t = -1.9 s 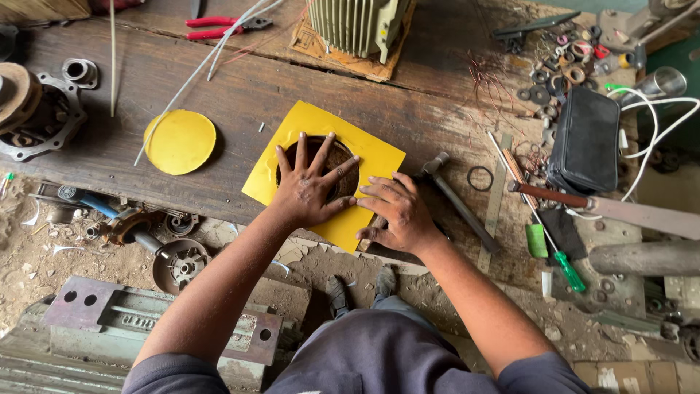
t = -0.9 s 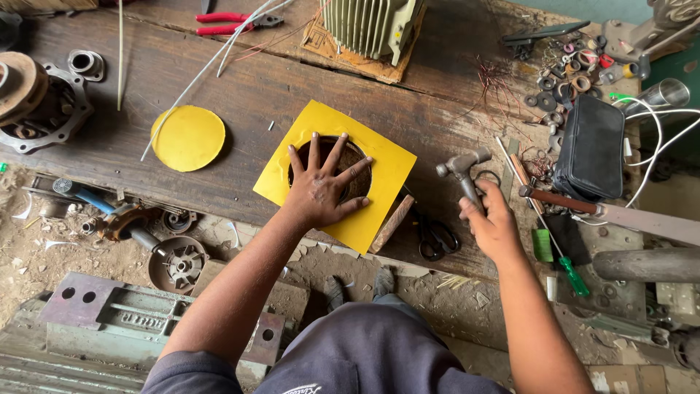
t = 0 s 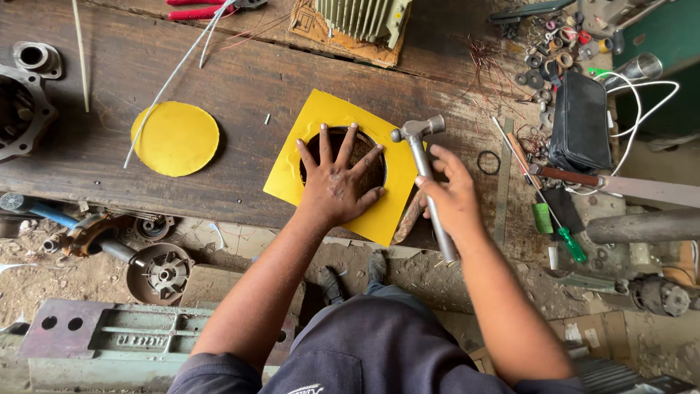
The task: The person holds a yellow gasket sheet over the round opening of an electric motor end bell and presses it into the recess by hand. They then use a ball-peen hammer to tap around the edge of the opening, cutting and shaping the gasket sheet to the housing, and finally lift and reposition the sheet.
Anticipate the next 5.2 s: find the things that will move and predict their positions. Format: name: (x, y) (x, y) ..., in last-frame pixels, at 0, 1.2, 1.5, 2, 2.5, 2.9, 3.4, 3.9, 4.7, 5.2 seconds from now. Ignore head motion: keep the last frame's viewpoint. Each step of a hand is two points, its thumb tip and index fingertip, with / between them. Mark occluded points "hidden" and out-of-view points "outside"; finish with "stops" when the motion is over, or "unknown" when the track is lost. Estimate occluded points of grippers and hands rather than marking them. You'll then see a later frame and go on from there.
steel ball-peen hammer: (423, 166) (424, 165) (423, 167) (433, 169) (430, 171) (434, 174) (431, 179) (435, 183) (433, 183) (435, 174)
right hand: (421, 182)/(434, 150) (419, 176)/(431, 147) (420, 182)/(429, 156) (427, 181)/(436, 152) (428, 186)/(431, 157) (431, 188)/(437, 161) (430, 194)/(435, 165) (432, 198)/(439, 169) (432, 197)/(437, 172) (433, 187)/(439, 161)

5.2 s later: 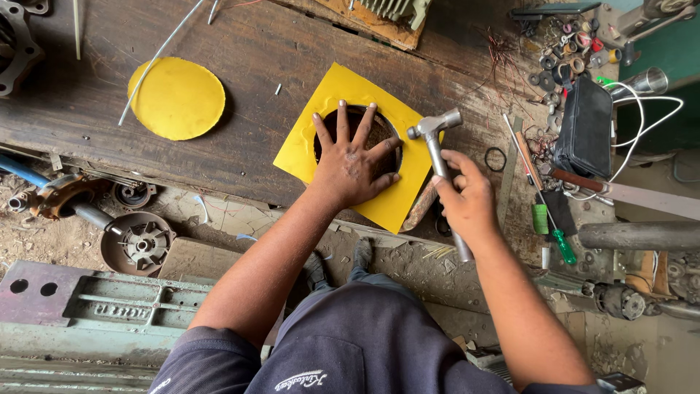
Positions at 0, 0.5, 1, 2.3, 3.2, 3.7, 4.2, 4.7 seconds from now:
steel ball-peen hammer: (440, 166) (440, 164) (438, 165) (425, 169) stops
right hand: (437, 179)/(445, 153) (437, 178)/(444, 152) (435, 180)/(442, 153) (420, 177)/(432, 158) (420, 181)/(428, 164) (416, 179)/(425, 162) (421, 179)/(428, 162) (422, 171)/(431, 153)

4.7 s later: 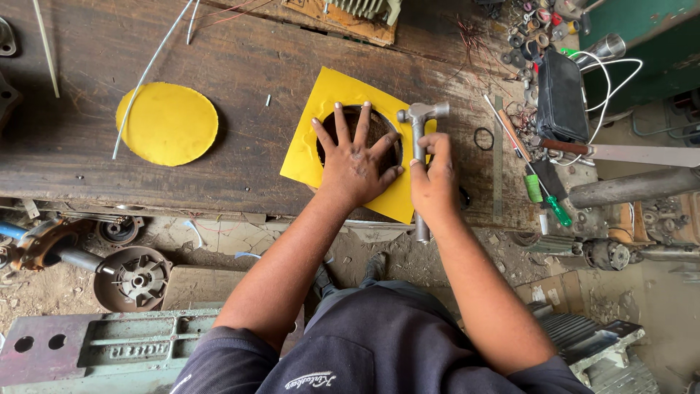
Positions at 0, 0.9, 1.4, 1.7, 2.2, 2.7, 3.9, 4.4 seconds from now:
steel ball-peen hammer: (420, 154) (432, 154) (468, 178) (432, 177) (434, 179) (444, 188) (432, 169) (427, 167)
square yellow gasket sheet with round hole: (358, 146) (355, 145) (349, 146) (341, 146) (342, 146) (347, 145) stops
left hand: (400, 171)/(392, 133) (399, 170)/(391, 131) (391, 169)/(389, 125) (383, 169)/(381, 125) (383, 169)/(381, 124) (389, 169)/(386, 126) (397, 168)/(393, 124) (396, 167)/(391, 123)
right hand: (416, 160)/(423, 142) (427, 160)/(435, 140) (457, 194)/(469, 167) (434, 196)/(435, 161) (436, 210)/(444, 172) (447, 233)/(458, 192) (435, 205)/(442, 175) (434, 203)/(439, 172)

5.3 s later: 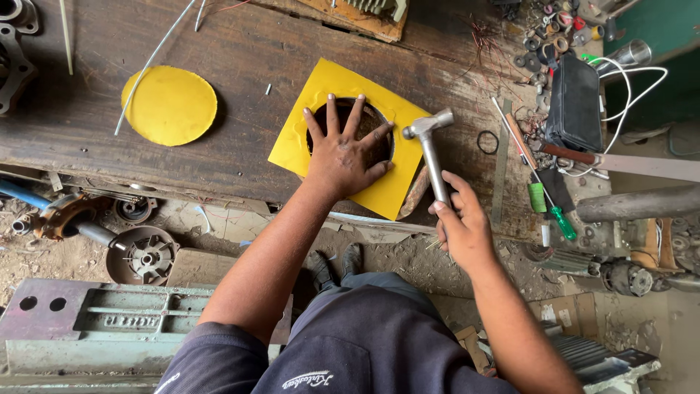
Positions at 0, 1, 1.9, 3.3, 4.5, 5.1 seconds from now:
steel ball-peen hammer: (433, 167) (448, 153) (441, 170) (439, 167) (426, 150) (428, 153)
square yellow gasket sheet with round hole: (350, 139) (346, 138) (341, 140) (342, 139) (334, 140) (331, 141)
left hand: (392, 167)/(391, 122) (386, 167)/(385, 122) (380, 166)/(381, 121) (383, 165)/(382, 121) (374, 165)/(373, 121) (370, 166)/(372, 123)
right hand: (439, 206)/(445, 174) (477, 185)/(464, 154) (463, 207)/(457, 176) (459, 203)/(454, 172) (458, 178)/(442, 151) (458, 180)/(442, 153)

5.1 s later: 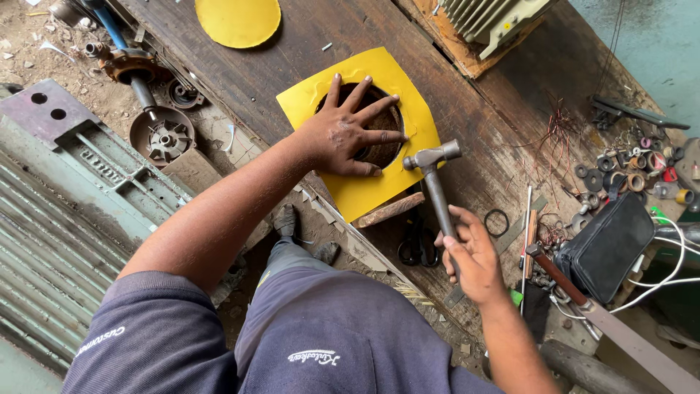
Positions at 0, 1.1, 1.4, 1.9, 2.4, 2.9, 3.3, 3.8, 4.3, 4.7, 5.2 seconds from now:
steel ball-peen hammer: (439, 199) (443, 164) (444, 167) (439, 152) (429, 163) (430, 164) (429, 168) (431, 166) (424, 163) (420, 168) (419, 173)
left hand: (377, 175)/(405, 139) (365, 186)/(392, 146) (363, 187)/(387, 147) (367, 189)/(390, 148) (368, 191)/(392, 151) (367, 191)/(393, 151) (367, 191)/(393, 150) (369, 191)/(396, 149) stops
right hand: (450, 240)/(451, 207) (360, 256)/(389, 234) (355, 255)/(385, 236) (357, 253)/(388, 232) (365, 263)/(391, 241) (365, 263)/(395, 242) (366, 263)/(395, 243) (374, 263)/(399, 243) (374, 263)/(400, 242) (378, 263)/(403, 242) (384, 265)/(408, 243)

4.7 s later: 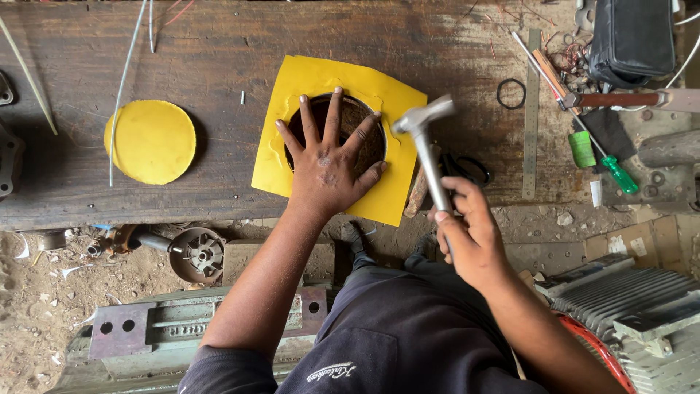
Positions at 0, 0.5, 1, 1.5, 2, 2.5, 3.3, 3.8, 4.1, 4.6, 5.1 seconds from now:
steel ball-peen hammer: (431, 172) (432, 174) (422, 167) (424, 156) (473, 157) (503, 160) (563, 186) stops
square yellow gasket sheet with round hole: (335, 139) (336, 138) (338, 138) (341, 137) (341, 137) (332, 124) (330, 126) (320, 119) stops
rusty metal motor end bell: (343, 146) (343, 146) (343, 146) (343, 146) (343, 146) (343, 146) (345, 140) (338, 124) (333, 121) (327, 119) (325, 116)
left hand: (386, 166)/(376, 114) (386, 166)/(374, 111) (388, 164)/(370, 107) (388, 167)/(356, 110) (385, 162)/(357, 109) (374, 151)/(343, 117) (371, 152)/(336, 144) (369, 125)/(329, 132) (365, 117)/(335, 135) (365, 113)/(326, 115) (367, 111)/(325, 113)
right hand: (442, 217)/(446, 182) (448, 212)/(450, 178) (446, 199)/(445, 166) (455, 184)/(455, 150) (489, 179)/(492, 144) (503, 168)/(502, 145) (387, 192)/(407, 170) (394, 152)/(405, 131) (396, 139)/(404, 118) (381, 129)/(395, 110) (383, 115)/(409, 83)

